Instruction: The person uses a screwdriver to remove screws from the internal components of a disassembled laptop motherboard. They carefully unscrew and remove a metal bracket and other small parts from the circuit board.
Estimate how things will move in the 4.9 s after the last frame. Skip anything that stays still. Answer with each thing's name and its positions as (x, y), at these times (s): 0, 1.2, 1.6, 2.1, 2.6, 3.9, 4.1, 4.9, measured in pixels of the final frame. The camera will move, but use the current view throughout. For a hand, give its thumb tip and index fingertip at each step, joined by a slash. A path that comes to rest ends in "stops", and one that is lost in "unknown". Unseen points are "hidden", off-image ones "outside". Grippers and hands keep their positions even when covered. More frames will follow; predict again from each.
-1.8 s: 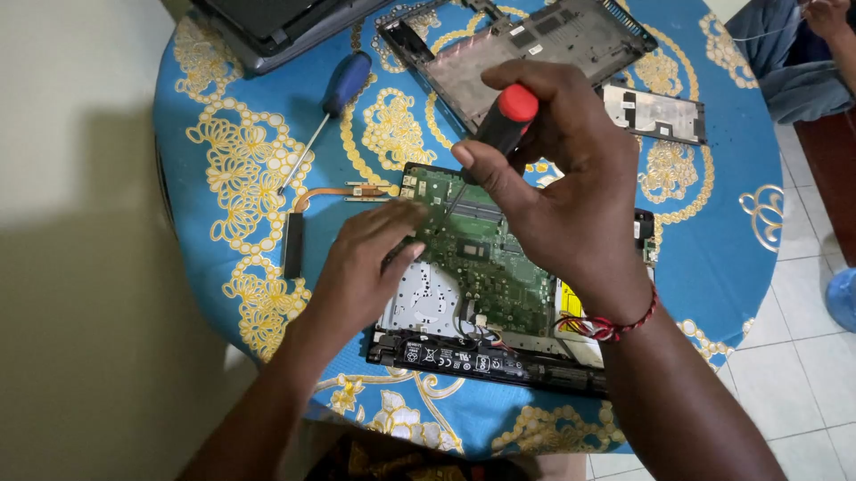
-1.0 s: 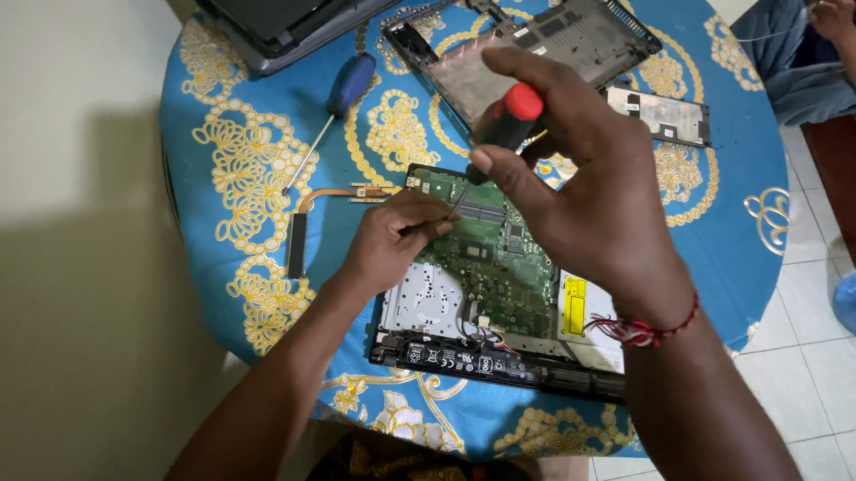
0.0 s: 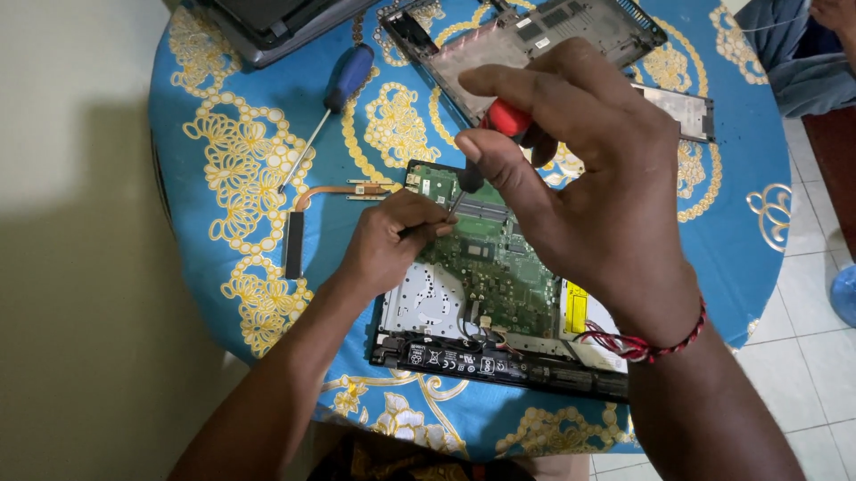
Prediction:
black screwdriver with red cap: (490, 144) (498, 140) (500, 146) (522, 150) (511, 155) (506, 175) (519, 184) (510, 166)
right hand: (458, 134)/(467, 83) (533, 127)/(472, 73) (535, 84)/(460, 128) (527, 100)/(509, 143) (503, 106)/(493, 150) (485, 123)/(506, 131) (502, 182)/(593, 201) (571, 168)/(506, 181)

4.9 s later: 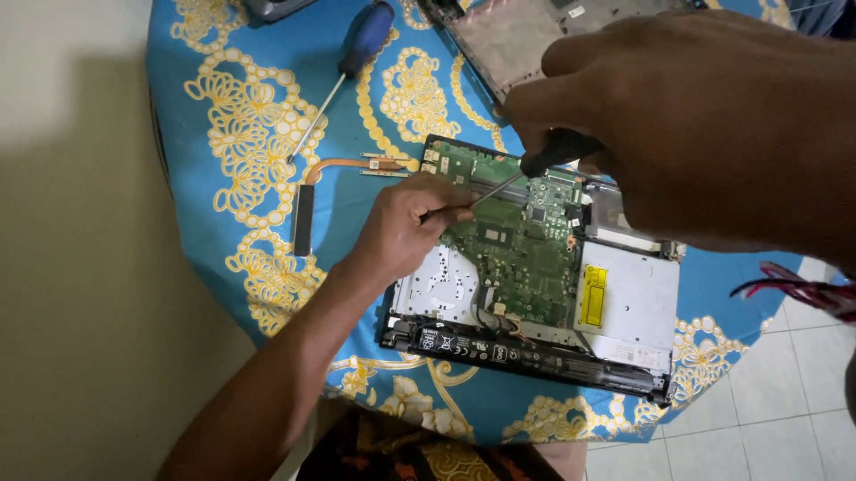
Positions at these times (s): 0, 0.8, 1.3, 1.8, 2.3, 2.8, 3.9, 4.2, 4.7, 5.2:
black screwdriver with red cap: (551, 152) (540, 115) (507, 117) (498, 103) (529, 106) (572, 89) (731, 82) (754, 93) (744, 116) (743, 113)
left hand: (470, 214)/(473, 198) (471, 207)/(472, 206) (463, 206)/(471, 202) (473, 205)/(463, 200) (470, 203)/(473, 200) (451, 197)/(473, 185) (432, 219)/(463, 210) (432, 217)/(461, 210) (420, 228)/(462, 212) (424, 219)/(462, 209)
right hand: (620, 159)/(545, 169) (474, 194)/(494, 182) (472, 189)/(476, 190) (477, 186)/(478, 178) (486, 178)/(479, 174) (507, 164)/(494, 156) (627, 121)/(617, 115) (647, 123)/(640, 117) (655, 125)/(652, 124) (650, 126)/(647, 122)

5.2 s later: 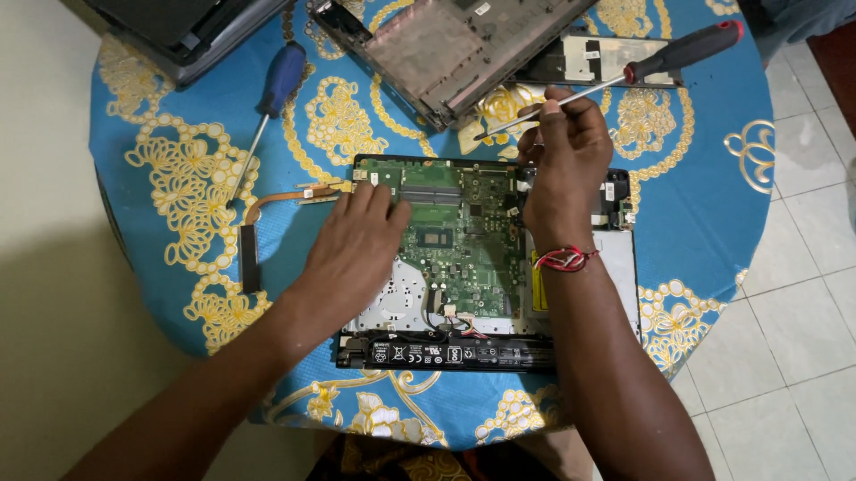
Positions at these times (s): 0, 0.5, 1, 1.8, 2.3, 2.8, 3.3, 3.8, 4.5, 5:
black screwdriver with red cap: (631, 73) (625, 71) (623, 70) (620, 69) stops
left hand: (361, 236)/(396, 219) (367, 251)/(398, 225) (370, 251)/(398, 231) (374, 244)/(400, 223) (370, 252)/(401, 225) (367, 247)/(401, 219) (373, 238)/(398, 222) (374, 243)/(404, 216) (377, 234)/(403, 216) (373, 232)/(396, 209)

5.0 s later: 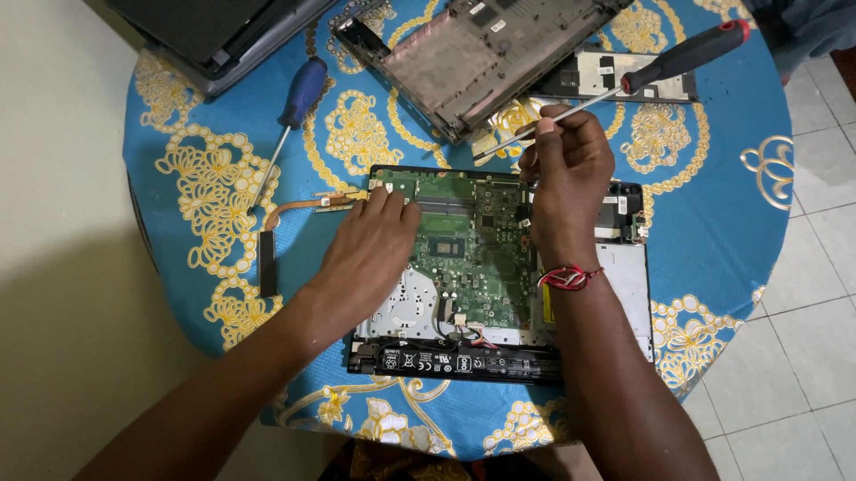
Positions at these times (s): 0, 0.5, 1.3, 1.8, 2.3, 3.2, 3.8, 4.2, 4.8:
black screwdriver with red cap: (626, 84) (628, 82) (747, 110) (782, 143) (782, 111) (633, 112) (614, 166) (616, 165) (604, 172)
left hand: (387, 241)/(410, 219) (392, 146)/(390, 154) (467, 148)/(470, 140) (525, 131)/(543, 137) (486, 187)/(501, 178) (489, 208)/(491, 206) stops
right hand: (552, 120)/(544, 114) (549, 121)/(543, 114) (640, 115)/(642, 103) (685, 123)/(688, 115) (662, 112)/(665, 100) (574, 192)/(573, 175) (548, 214)/(552, 212) (550, 213)/(556, 206) (544, 219)/(557, 218)

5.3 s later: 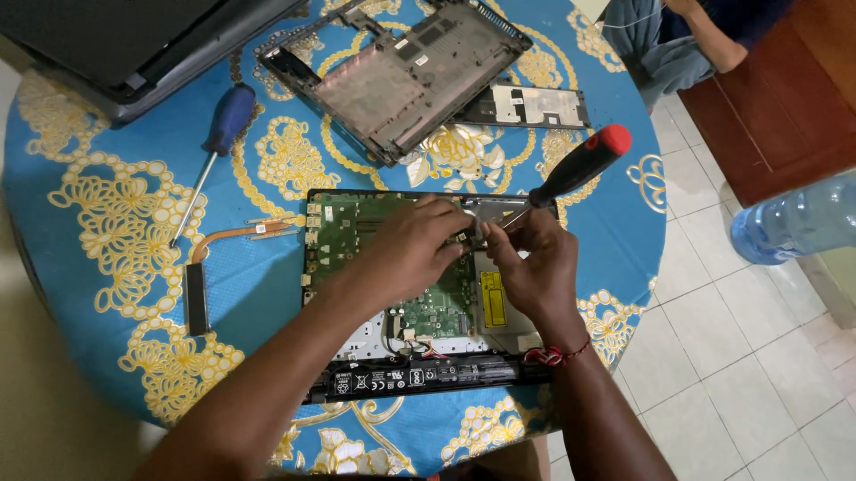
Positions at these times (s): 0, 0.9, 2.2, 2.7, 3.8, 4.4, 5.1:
black screwdriver with red cap: (551, 188) (549, 187) (515, 193) (519, 189) (505, 184) (516, 204) (518, 170)
left hand: (462, 248)/(474, 226) (471, 246)/(480, 245) (468, 252)/(467, 259) (468, 251)/(470, 254) (476, 248)/(479, 250) (477, 255)/(481, 255) (466, 234)/(476, 233)
right hand: (487, 226)/(502, 234) (576, 185)/(620, 116) (527, 171)/(530, 144) (558, 172)/(525, 138) (548, 150)/(511, 135) (581, 148)/(562, 132) (480, 208)/(487, 184)

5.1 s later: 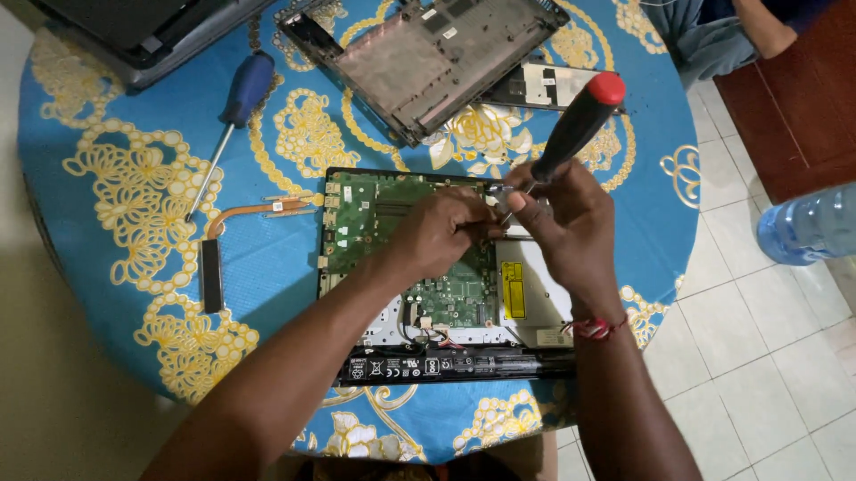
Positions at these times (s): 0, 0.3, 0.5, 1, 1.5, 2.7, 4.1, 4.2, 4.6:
black screwdriver with red cap: (554, 156) (559, 165) (556, 174) (553, 176) (579, 192) (551, 203) (551, 194) (554, 192) (551, 173)
left hand: (490, 222)/(500, 221) (483, 228)/(488, 230) (488, 231)/(499, 231) (488, 234)/(487, 233) (501, 244)/(490, 246) (496, 245)/(501, 243) (501, 243)/(486, 251) (502, 243)/(502, 244) (502, 241)/(503, 232)
right hand: (510, 196)/(518, 170) (516, 207)/(526, 208) (517, 210)/(520, 215) (519, 216)/(527, 189) (651, 169)/(585, 175) (610, 122)/(594, 133) (568, 166)/(563, 150) (572, 177)/(559, 142) (515, 206)/(552, 140)

